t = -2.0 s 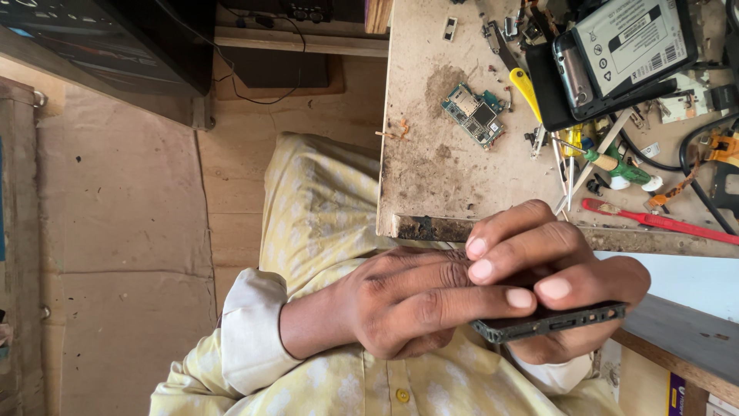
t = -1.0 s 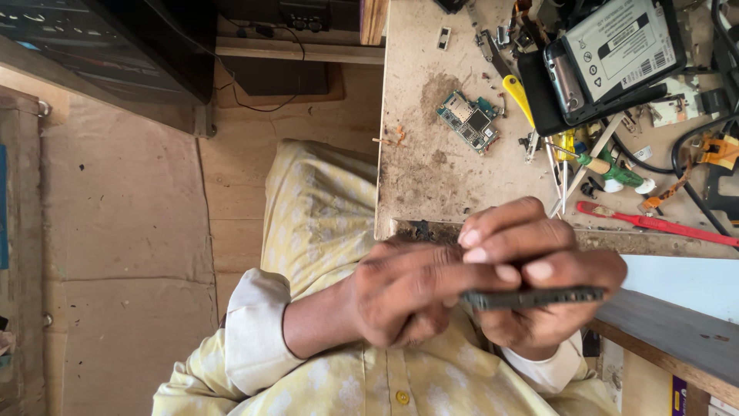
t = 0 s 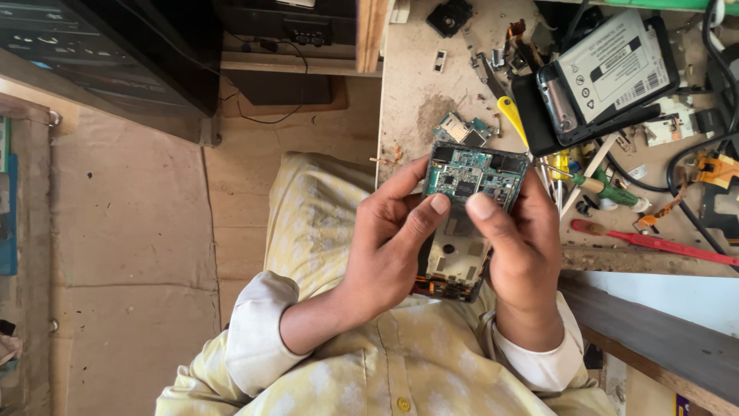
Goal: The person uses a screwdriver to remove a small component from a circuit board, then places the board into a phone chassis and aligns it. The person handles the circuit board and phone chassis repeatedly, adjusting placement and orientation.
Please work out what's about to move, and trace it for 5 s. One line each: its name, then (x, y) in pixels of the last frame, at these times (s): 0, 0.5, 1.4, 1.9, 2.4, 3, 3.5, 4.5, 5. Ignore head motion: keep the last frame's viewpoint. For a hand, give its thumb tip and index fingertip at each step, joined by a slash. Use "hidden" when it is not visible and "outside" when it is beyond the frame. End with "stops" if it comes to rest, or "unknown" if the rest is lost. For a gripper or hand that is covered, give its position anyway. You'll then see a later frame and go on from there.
black phone chassis: (464, 226) (464, 220) (467, 218) (466, 224) (463, 237) (455, 239) (462, 228) stops
left hand: (443, 200)/(453, 157) (455, 200)/(459, 169) (463, 186)/(466, 162) (462, 190)/(471, 160) (467, 199)/(482, 176) (459, 203)/(477, 175) (469, 203)/(468, 171) (482, 210)/(478, 186) (481, 204)/(471, 184)
right hand: (482, 202)/(483, 163) (494, 190)/(493, 188) (540, 202)/(516, 190) (503, 210)/(513, 219) (484, 221)/(511, 233) (465, 220)/(498, 237) (491, 209)/(509, 229) (509, 205)/(514, 204) (504, 200)/(510, 202)

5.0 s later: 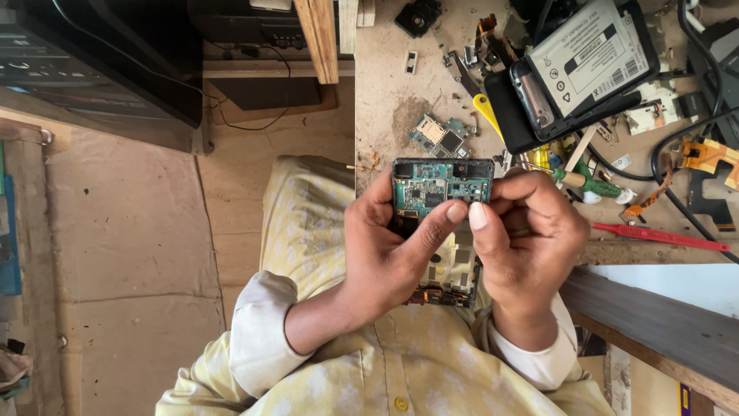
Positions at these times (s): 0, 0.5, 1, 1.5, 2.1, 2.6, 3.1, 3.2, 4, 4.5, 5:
black phone chassis: (445, 237) (454, 232) (452, 231) (447, 224) (455, 241) (399, 255) (370, 275) (365, 281) (351, 280) (351, 300) (349, 305)
green phone circuit board: (441, 191) (455, 191) (453, 191) (445, 184) (451, 198) (378, 223) (348, 243) (343, 246) (331, 257) (324, 283) (320, 292)
left hand: (458, 207)/(448, 187) (457, 211)/(458, 196) (450, 205)/(454, 195) (449, 202)/(449, 186) (454, 218)/(455, 204) (388, 241)/(375, 239) (370, 259)/(362, 244) (364, 266)/(358, 249) (344, 295)/(350, 264) (344, 316)/(342, 282) (349, 305)/(341, 290)
right hand: (481, 202)/(489, 202) (490, 211)/(495, 193) (489, 214)/(497, 193) (503, 258)/(537, 232) (484, 280)/(518, 257) (420, 237)/(439, 240) (392, 264)/(411, 259) (388, 273)/(408, 265) (370, 313)/(380, 294) (374, 308)/(382, 302) (369, 302)/(375, 293)

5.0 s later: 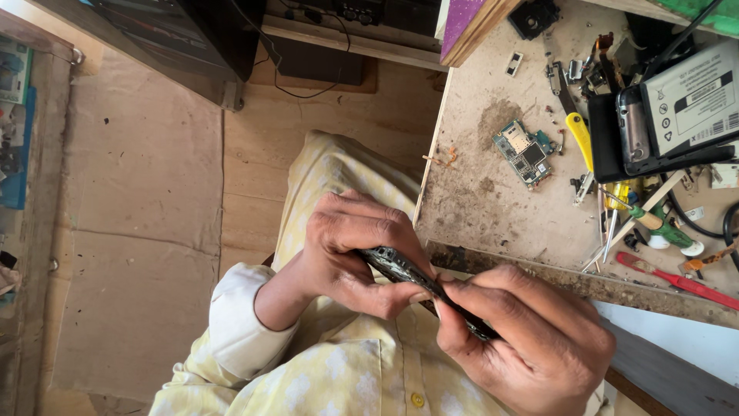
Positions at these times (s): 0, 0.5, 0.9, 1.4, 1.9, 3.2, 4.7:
black phone chassis: (425, 287) (428, 285) (449, 292) (454, 285) (459, 282) (465, 282) (483, 295)
green phone circuit board: (395, 267) (400, 267) (423, 247) (429, 237) (435, 233) (436, 232) (448, 231)
left hand: (425, 287)/(420, 270) (434, 288)/(428, 270) (454, 270)/(445, 262) (454, 267)/(451, 249) (459, 265)/(456, 227) (461, 264)/(447, 248) (470, 207)/(474, 231)
right hand: (443, 288)/(456, 280) (449, 290)/(464, 278) (479, 273)/(480, 263) (482, 262)/(482, 257) (486, 250)/(488, 242) (487, 250)/(490, 243) (511, 249)/(501, 253)

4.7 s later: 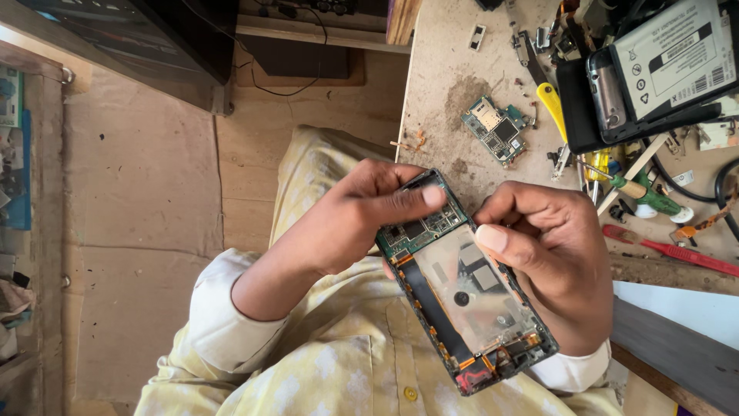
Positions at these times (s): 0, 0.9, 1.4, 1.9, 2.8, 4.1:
black phone chassis: (462, 281) (462, 274) (455, 261) (451, 263) (457, 254) (444, 250)
green phone circuit board: (423, 220) (423, 213) (427, 212) (430, 219) (448, 201) (441, 192)
left hand: (440, 193)/(449, 217) (453, 206)/(448, 224) (457, 222)/(429, 230) (464, 237)/(428, 234) (460, 231)/(458, 228) (459, 222)/(442, 203)
right hand: (488, 232)/(480, 237) (492, 231)/(480, 237) (485, 230)/(476, 229) (469, 237)/(486, 242) (513, 220)/(502, 231) (486, 214)/(460, 209)

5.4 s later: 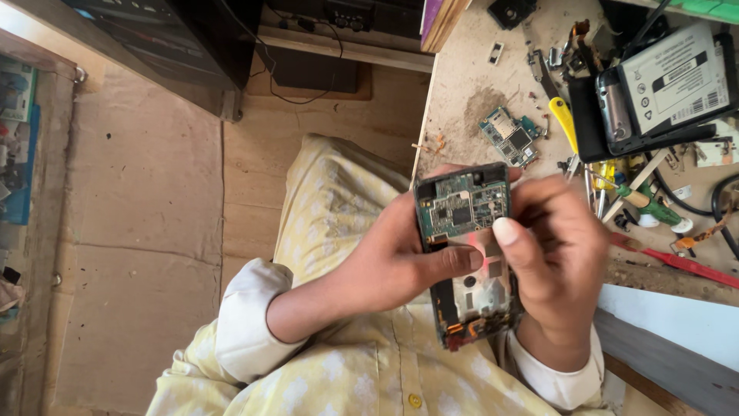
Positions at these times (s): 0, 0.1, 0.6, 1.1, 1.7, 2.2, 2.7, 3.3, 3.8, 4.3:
black phone chassis: (468, 257) (465, 256) (463, 256) (456, 258) (460, 252) (473, 247) (425, 303) (348, 253) (319, 246) (285, 230)
green phone circuit board: (464, 207) (461, 204) (469, 214) (475, 210) (477, 209) (488, 205) hidden hidden hidden (277, 208)
left hand: (486, 264)/(511, 176) (470, 261)/(496, 195) (470, 272)/(489, 237) (436, 182)/(496, 233) (439, 171)/(503, 225) (455, 184)/(522, 189) outside/(459, 180) (356, 333)/(348, 169) (321, 311)/(306, 172) (208, 236)/(321, 153)
right hand: (509, 221)/(515, 196) (496, 227)/(532, 182) (478, 232)/(511, 179) (479, 227)/(521, 195) (478, 227)/(521, 200) (500, 249)/(526, 229) (430, 300)/(418, 287) (362, 259)/(360, 252) (332, 257)/(327, 256) (315, 228)/(314, 200)

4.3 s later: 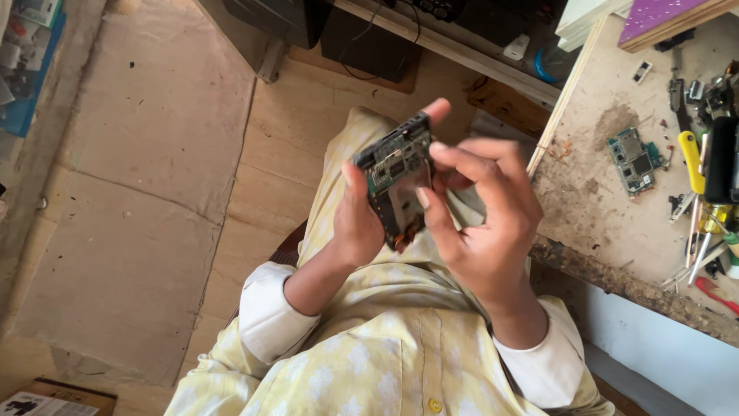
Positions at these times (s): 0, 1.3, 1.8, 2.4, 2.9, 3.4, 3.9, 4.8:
black phone chassis: (396, 185) (414, 226) (434, 229) (453, 252) (449, 247) (452, 239) (470, 250) (481, 265)
green phone circuit board: (394, 162) (421, 199) (449, 201) (473, 225) (486, 226) (544, 218) (600, 254) (565, 237)
left hand: (339, 171)/(434, 120) (393, 174)/(441, 200) (421, 175)/(463, 214) (450, 185)/(490, 240) (443, 180)/(500, 217) (443, 164)/(512, 204) (455, 171)/(525, 217) (463, 187)/(525, 253)
right hand: (423, 190)/(436, 160) (430, 217)/(444, 191) (460, 223)/(473, 195) (479, 253)/(502, 227) (493, 244)/(507, 233) (566, 233)/(554, 231) (564, 259)/(578, 251) (536, 241)/(521, 240)

